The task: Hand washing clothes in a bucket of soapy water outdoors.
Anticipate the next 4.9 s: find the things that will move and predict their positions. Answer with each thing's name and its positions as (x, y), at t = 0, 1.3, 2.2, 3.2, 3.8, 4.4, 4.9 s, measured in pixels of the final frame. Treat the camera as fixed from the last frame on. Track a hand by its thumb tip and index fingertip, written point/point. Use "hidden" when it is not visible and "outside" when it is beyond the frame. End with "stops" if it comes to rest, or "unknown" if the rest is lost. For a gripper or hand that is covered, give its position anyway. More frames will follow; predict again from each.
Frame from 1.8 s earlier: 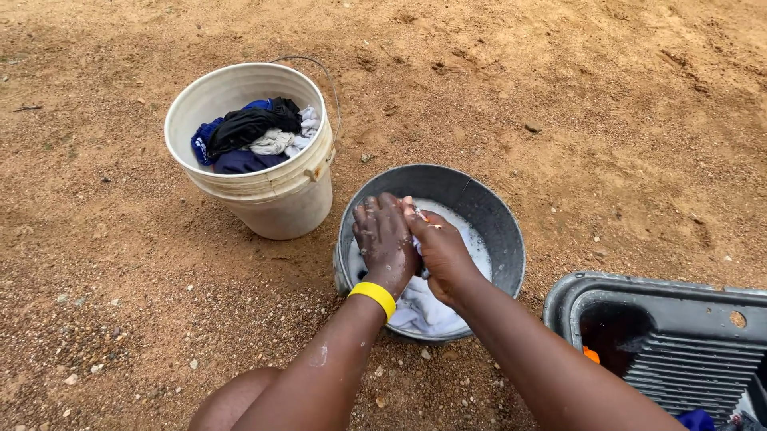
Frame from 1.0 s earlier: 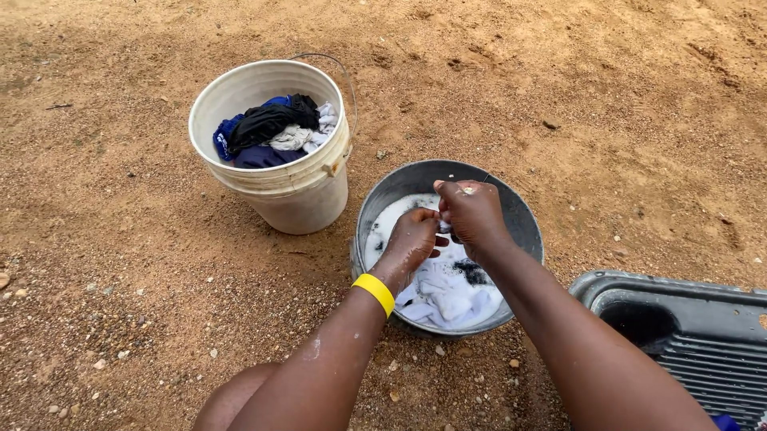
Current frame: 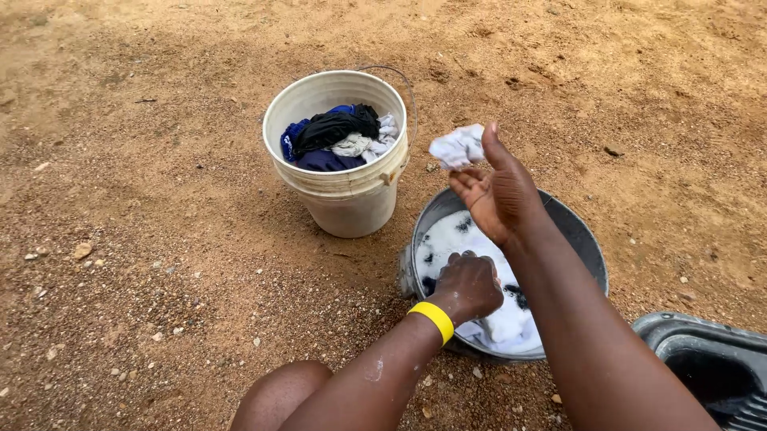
small white sock: (458, 146) (365, 146) stops
small white sock: (477, 321) (438, 260) (500, 272) (493, 251) (449, 269) (472, 277) (458, 229)
left hand: (492, 284)/(488, 281) (460, 221)/(477, 234) (484, 224)/(495, 254) (484, 214)/(480, 248) (468, 218)/(475, 239) (461, 230)/(472, 253) (452, 210)/(476, 214)
right hand: (493, 126)/(474, 142) (449, 255)/(452, 245) (525, 224)/(524, 245) (520, 208)/(521, 226) (473, 230)/(465, 252) (496, 269)/(503, 262) (457, 213)/(461, 219)

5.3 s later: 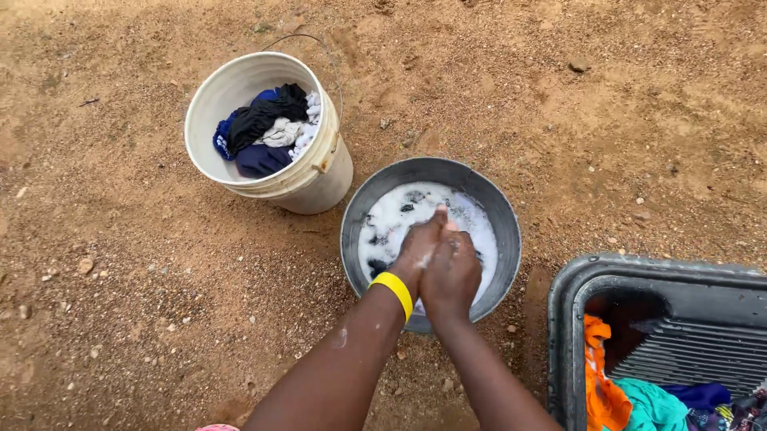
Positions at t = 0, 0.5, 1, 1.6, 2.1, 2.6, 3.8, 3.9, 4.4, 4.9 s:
small white sock: (448, 227) (460, 248) (498, 263) (502, 268) (411, 224) (300, 135) stops
small white sock: hidden hidden hidden hidden hidden (476, 303) (453, 279) (442, 281) (436, 315) (460, 269)
left hand: (445, 207)/(450, 237) (449, 226)/(452, 262) (512, 267)/(486, 266) (463, 336)/(463, 347) (470, 342)/(478, 341) (465, 322)/(470, 325) (433, 292)/(425, 293) (431, 287)/(427, 285) (446, 266)/(444, 284) (464, 256)/(468, 296)
right hand: (451, 224)/(440, 242) (469, 262)/(453, 268) (523, 289)/(498, 270) (514, 243)/(497, 266) (426, 192)/(422, 202) (480, 306)/(502, 282) (492, 256)/(496, 260) (453, 282)/(453, 276) (459, 276)/(448, 282) (492, 258)/(477, 284)

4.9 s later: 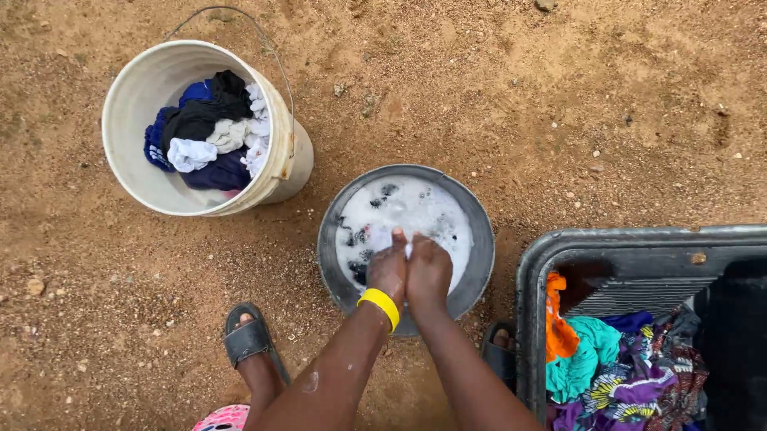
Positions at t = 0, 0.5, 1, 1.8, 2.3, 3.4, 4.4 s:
small white sock: (395, 243) (436, 249) (419, 250) (419, 247) (406, 258) (407, 250) (430, 266)
left hand: (399, 230)/(409, 257) (421, 228)/(434, 264) (403, 224)/(421, 252) (401, 235)/(417, 254) (386, 241)/(391, 242) (405, 242)/(425, 254) (414, 262)/(406, 258)
right hand: (419, 236)/(408, 259) (458, 227)/(439, 253) (431, 239)/(421, 262) (419, 258)/(415, 280) (412, 236)/(429, 220) (414, 257)/(399, 289) (426, 258)/(423, 244)

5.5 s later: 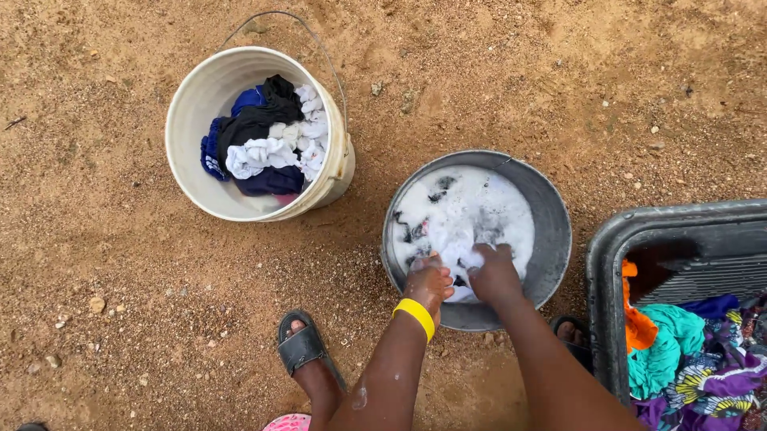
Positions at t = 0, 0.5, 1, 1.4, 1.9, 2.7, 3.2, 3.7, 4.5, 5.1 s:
white cloth: (461, 257) (468, 275) (466, 256) (444, 259) (455, 228) (462, 240) hidden hidden hidden hidden
blue and white garment: hidden hidden hidden hidden hidden hidden (463, 230) (464, 231) (464, 233) (433, 249)
left hand: (439, 254)/(441, 256) (443, 242)/(456, 265) (427, 233)/(430, 250) (431, 240)/(439, 247) (427, 216)/(417, 212) (475, 257)/(447, 239) (453, 265)/(431, 237) (427, 266)/(430, 259) (468, 231)/(478, 232) (422, 224)/(449, 229)
right hand: (469, 270)/(481, 241) (481, 236)/(474, 255) (495, 229)/(508, 251) (440, 274)/(437, 283) (492, 214)/(500, 217) (482, 205)/(482, 174) (457, 246)/(467, 220) (441, 252)/(445, 253) (470, 194)/(477, 204) (388, 263)/(416, 254)

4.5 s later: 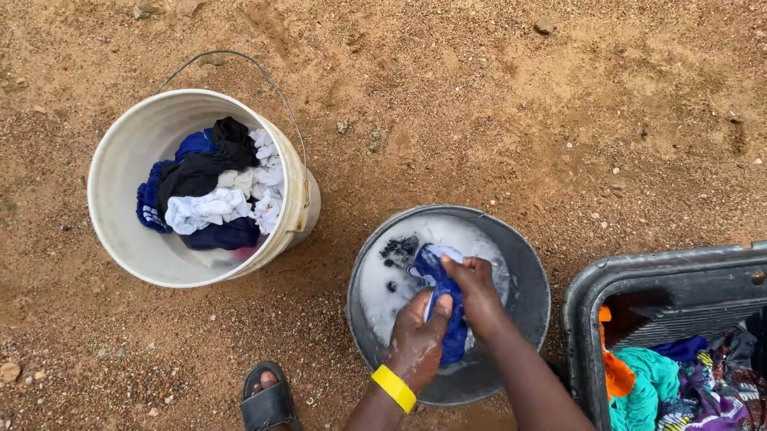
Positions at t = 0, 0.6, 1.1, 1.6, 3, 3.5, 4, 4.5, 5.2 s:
blue and white garment: (443, 299) (413, 319) (427, 269) (441, 261) (430, 325) (448, 360) (432, 362) (418, 333) (253, 175)
left hand: (448, 299)/(458, 297) (397, 287)/(426, 290) (398, 286)/(383, 272) (429, 298)/(429, 285) (376, 288)/(430, 279) (414, 307)/(446, 282) (436, 338)/(441, 328) (419, 309)/(407, 317) (386, 326)/(402, 309)
right hand: (447, 257)/(454, 263) (364, 346)/(395, 330) (440, 259)/(456, 262) (455, 250)/(448, 246) (487, 316)/(449, 304) (473, 362)/(416, 363) (418, 368)/(414, 354) (400, 370)/(428, 305) (317, 247)/(341, 211)

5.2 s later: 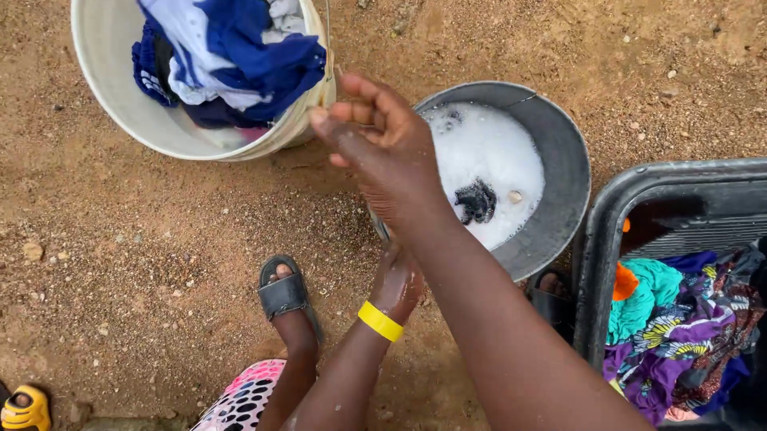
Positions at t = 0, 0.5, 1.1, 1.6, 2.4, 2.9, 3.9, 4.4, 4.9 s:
white cloth: hidden (448, 196) (428, 219) hidden hidden hidden hidden hidden hidden
blue and white garment: (234, 48) (197, 51) stops
dark garment with white band: (476, 201) (476, 201) (457, 205) (442, 209) (442, 184) (438, 223) (428, 217) (444, 216) (446, 212)
left hand: (401, 224)/(417, 209) (397, 225)/(409, 217) (394, 186)/(385, 148) (429, 182)/(429, 192) (388, 166)/(391, 179) (439, 187)/(434, 209) (418, 192)/(418, 206) (443, 183)/(424, 224) (410, 225)/(407, 188)
right hand: (318, 120)/(345, 81) (440, 213)/(460, 187) (409, 231)/(424, 217) (472, 171)/(458, 174) (497, 171)/(485, 194) (459, 181)/(443, 207) (424, 222)/(437, 210) (462, 192)/(443, 227) (476, 243)/(488, 228)

